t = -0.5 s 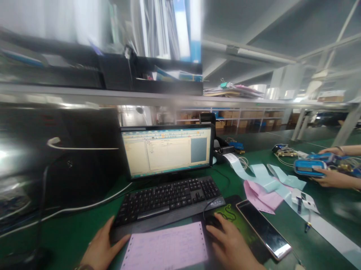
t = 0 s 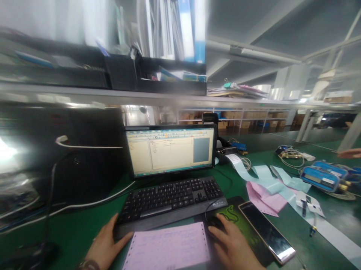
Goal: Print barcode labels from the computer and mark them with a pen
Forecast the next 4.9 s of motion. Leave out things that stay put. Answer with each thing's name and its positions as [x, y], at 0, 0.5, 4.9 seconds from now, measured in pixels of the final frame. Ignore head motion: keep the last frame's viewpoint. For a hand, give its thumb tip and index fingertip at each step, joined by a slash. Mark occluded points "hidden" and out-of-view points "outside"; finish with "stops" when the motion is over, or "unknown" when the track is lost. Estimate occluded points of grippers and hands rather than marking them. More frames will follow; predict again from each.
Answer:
right hand: [223, 245]/[211, 229] [222, 246]/[212, 231] outside/[360, 248]

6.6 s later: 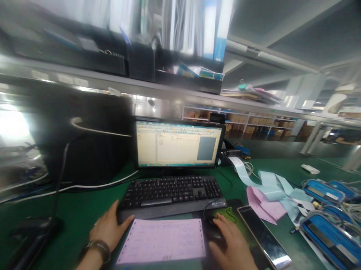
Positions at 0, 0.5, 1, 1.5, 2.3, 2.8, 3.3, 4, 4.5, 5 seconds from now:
right hand: [216, 243]/[216, 223] [221, 243]/[213, 223] [220, 241]/[212, 224] [220, 242]/[211, 224] [220, 242]/[211, 224] [220, 242]/[211, 225] [219, 241]/[211, 225] [216, 241]/[209, 226] [215, 241]/[209, 227] [214, 245]/[213, 223]

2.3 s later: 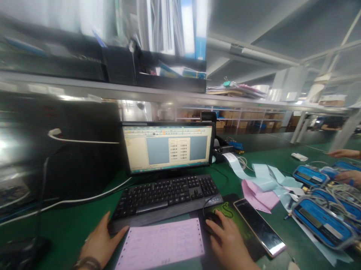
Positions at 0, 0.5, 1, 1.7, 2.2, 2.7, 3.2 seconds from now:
black computer mouse: [213, 221] [213, 222] [213, 223] [210, 221] [210, 222] [214, 230] hidden
left hand: [125, 222]/[108, 211] [125, 222]/[109, 211] [124, 223]/[108, 212] [124, 224]/[108, 213] [124, 223]/[110, 212] [124, 228]/[113, 211] [125, 228]/[121, 211]
right hand: [218, 238]/[208, 222] [218, 238]/[208, 222] [217, 237]/[208, 222] [214, 237]/[206, 223] [213, 238]/[206, 225] [212, 241]/[209, 220] [191, 221]/[185, 213]

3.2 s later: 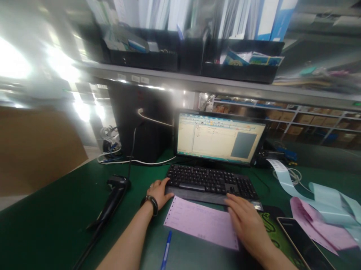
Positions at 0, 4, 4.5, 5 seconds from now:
right hand: [231, 211]/[225, 201] [247, 178]/[246, 178] [255, 177]/[255, 178] [262, 188]/[259, 187]

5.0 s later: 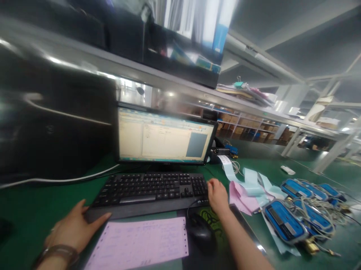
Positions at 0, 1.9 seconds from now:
black computer mouse: [200, 229] [196, 222]
left hand: [105, 207]/[83, 199] [99, 215]/[81, 202]
right hand: [211, 186]/[209, 185] [200, 237]/[192, 223]

